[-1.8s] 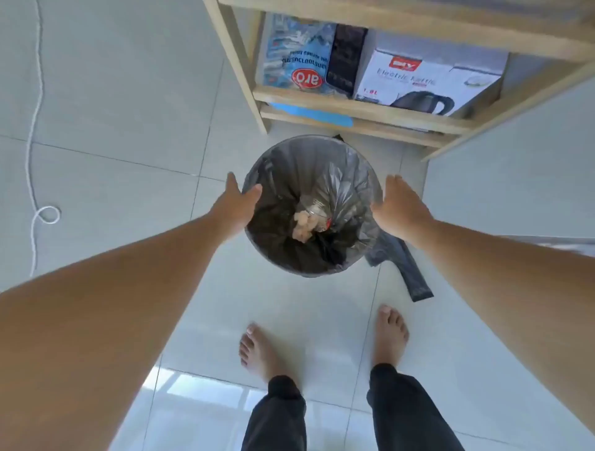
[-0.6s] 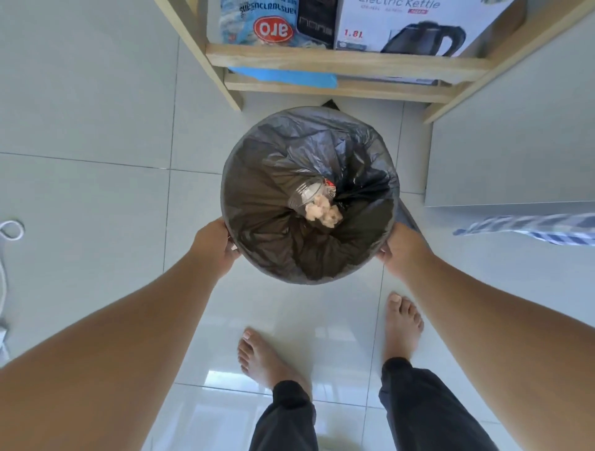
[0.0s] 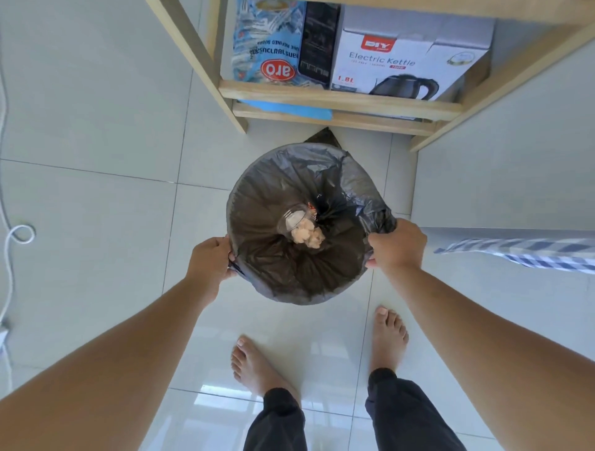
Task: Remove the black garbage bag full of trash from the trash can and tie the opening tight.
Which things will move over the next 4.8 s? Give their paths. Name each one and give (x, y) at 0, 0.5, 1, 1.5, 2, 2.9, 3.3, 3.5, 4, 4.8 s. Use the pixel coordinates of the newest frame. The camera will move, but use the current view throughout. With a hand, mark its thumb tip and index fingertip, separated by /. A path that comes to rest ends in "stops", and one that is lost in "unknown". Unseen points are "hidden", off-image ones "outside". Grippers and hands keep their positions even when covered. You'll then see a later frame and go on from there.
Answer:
black garbage bag with trash: (303, 223) (297, 222) (297, 211) (301, 183) (316, 171) (301, 172) (294, 230) (288, 241) (289, 229) (280, 245)
left hand: (228, 248)/(231, 254) (236, 248)/(222, 240) (230, 248)/(226, 250) (178, 195)/(187, 194) (73, 97)/(90, 158) (97, 136)/(92, 82) (216, 165)/(218, 167) (237, 160)/(241, 162) (276, 182)/(284, 189) (254, 206)/(267, 210)
right hand: (375, 239)/(377, 239) (347, 239)/(350, 232) (369, 190)/(362, 194) (385, 169)/(393, 168) (509, 85)/(514, 90) outside (362, 135)/(338, 108) (311, 186)/(330, 146) (291, 209)/(308, 181) (291, 204)/(270, 205)

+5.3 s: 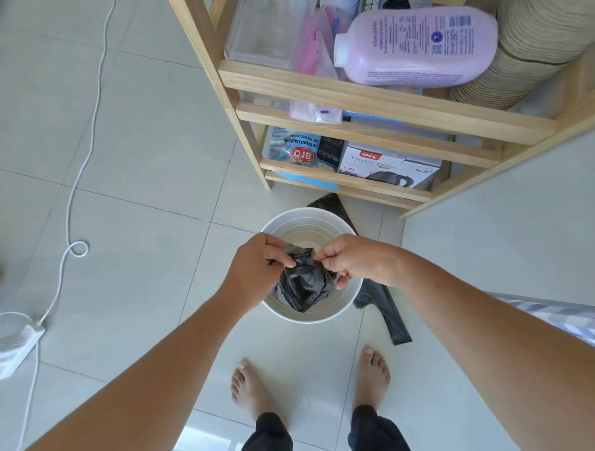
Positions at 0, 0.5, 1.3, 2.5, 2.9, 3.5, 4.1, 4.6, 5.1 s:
black garbage bag with trash: (303, 280) (311, 272) (293, 253) (310, 266) (302, 278) (311, 267) (304, 276) (308, 257) (346, 269)
left hand: (277, 265)/(296, 263) (278, 267)/(275, 263) (268, 225)/(281, 214) (309, 231)/(310, 238) (294, 229)/(300, 243) (291, 256)/(304, 254) (287, 261)/(288, 267) (284, 256)/(286, 253) (345, 247)/(336, 237)
right hand: (324, 264)/(310, 269) (336, 253)/(322, 259) (336, 238)/(321, 236) (312, 254)/(317, 253) (314, 255)/(304, 252) (327, 252)/(312, 257) (340, 254)/(329, 256) (356, 267)/(348, 267) (360, 257)/(357, 257)

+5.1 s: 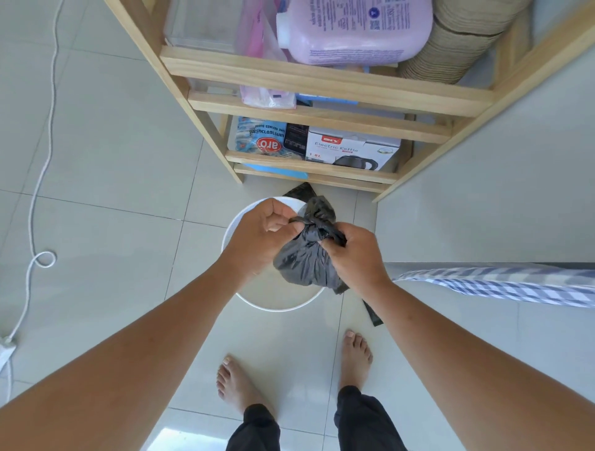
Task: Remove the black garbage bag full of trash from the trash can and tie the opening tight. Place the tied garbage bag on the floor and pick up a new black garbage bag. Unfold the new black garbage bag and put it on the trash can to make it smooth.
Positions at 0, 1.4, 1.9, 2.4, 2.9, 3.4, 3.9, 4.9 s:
black garbage bag with trash: (309, 251) (422, 296) (426, 299) stops
empty black garbage bag: (300, 192) (300, 192) (300, 192) (356, 268) (431, 323) (344, 250) (227, 262) (305, 207)
left hand: (303, 228)/(294, 219) (383, 275)/(388, 281) (349, 287)/(343, 281) (341, 280)/(343, 283) (374, 268)/(369, 269) (319, 243)/(300, 244) (254, 233)/(257, 248) (259, 213)/(268, 217)
right hand: (323, 239)/(320, 238) (436, 302)/(430, 298) (380, 290)/(378, 282) (369, 282)/(365, 280) (398, 278)/(398, 283) (378, 201)/(367, 213) (315, 218)/(304, 212) (353, 223)/(348, 224)

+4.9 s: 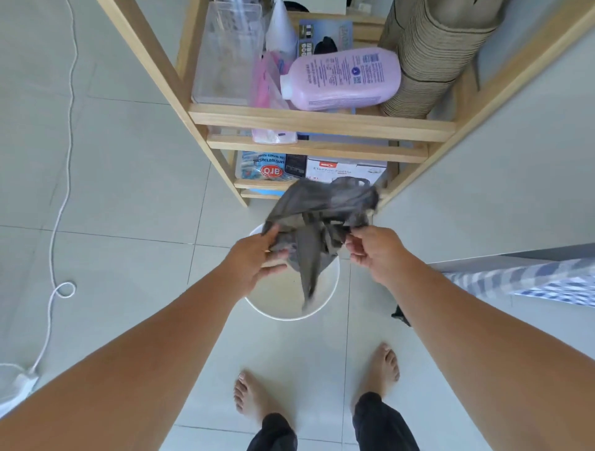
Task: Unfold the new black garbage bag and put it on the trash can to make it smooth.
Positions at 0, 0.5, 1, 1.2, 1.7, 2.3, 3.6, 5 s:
empty black garbage bag: (318, 223) (304, 262) (284, 255) (286, 259) (287, 250) (286, 250) (284, 269) (287, 275)
left hand: (274, 231)/(282, 235) (228, 238)/(234, 247) (223, 226)/(238, 243) (236, 241)/(239, 256) (245, 231)/(250, 241) (256, 235)/(247, 224) (246, 284)/(244, 293) (266, 320)/(263, 314)
right hand: (353, 235)/(349, 235) (383, 244)/(376, 242) (363, 229)/(350, 253) (355, 241)/(347, 250) (331, 232)/(327, 236) (329, 225)/(330, 221) (334, 271)/(339, 277) (315, 275)/(318, 284)

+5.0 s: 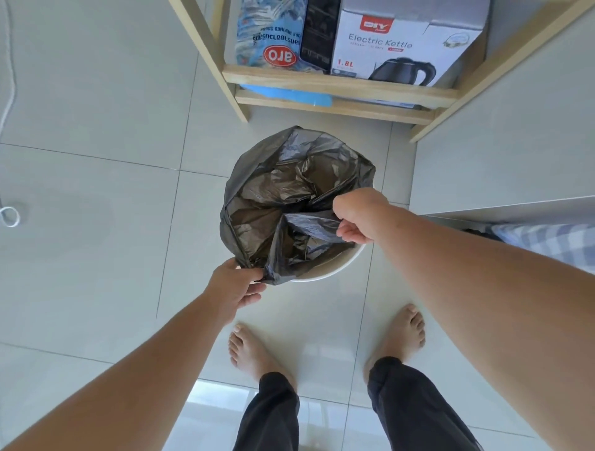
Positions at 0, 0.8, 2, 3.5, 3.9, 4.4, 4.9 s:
empty black garbage bag: (296, 203) (299, 207) (302, 199) (315, 182) (319, 196) (317, 202) (310, 208)
left hand: (264, 272)/(259, 263) (266, 279)/(263, 267) (285, 271)/(278, 258) (242, 175)/(242, 203) (258, 187)/(260, 167) (301, 217)/(296, 182) (297, 217)/(290, 194)
right hand: (337, 213)/(342, 226) (369, 245)/(367, 256) (377, 243)/(371, 247) (390, 185)/(392, 197) (397, 204)/(385, 203) (328, 217)/(324, 192) (330, 218)/(334, 195)

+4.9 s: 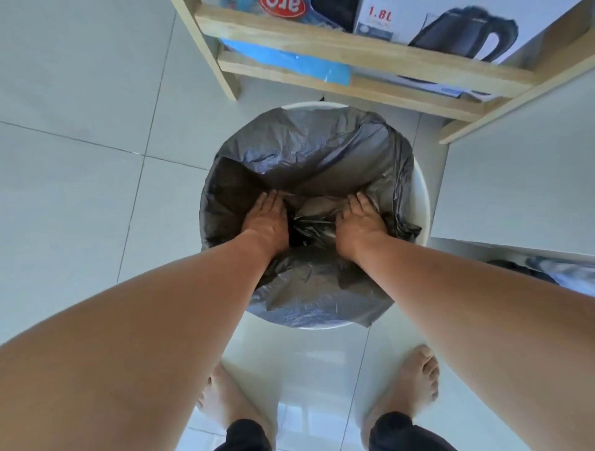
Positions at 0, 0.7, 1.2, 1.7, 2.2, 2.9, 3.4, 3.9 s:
black garbage bag with trash: (519, 271) (519, 271) (519, 271) (519, 271) (526, 308) outside hidden hidden
empty black garbage bag: (309, 219) (313, 222) (399, 179) (468, 220) stops
white round trash can: (314, 219) (314, 219) (422, 186) (473, 230) stops
left hand: (291, 229)/(283, 197) (225, 204)/(199, 174) (296, 170)/(285, 177) (522, 255)/(527, 256) (490, 332)/(502, 309) outside unknown
right hand: (334, 235)/(340, 204) (422, 230)/(435, 206) (475, 231)/(495, 230) (578, 358)/(559, 314) (510, 342)/(503, 323) outside unknown

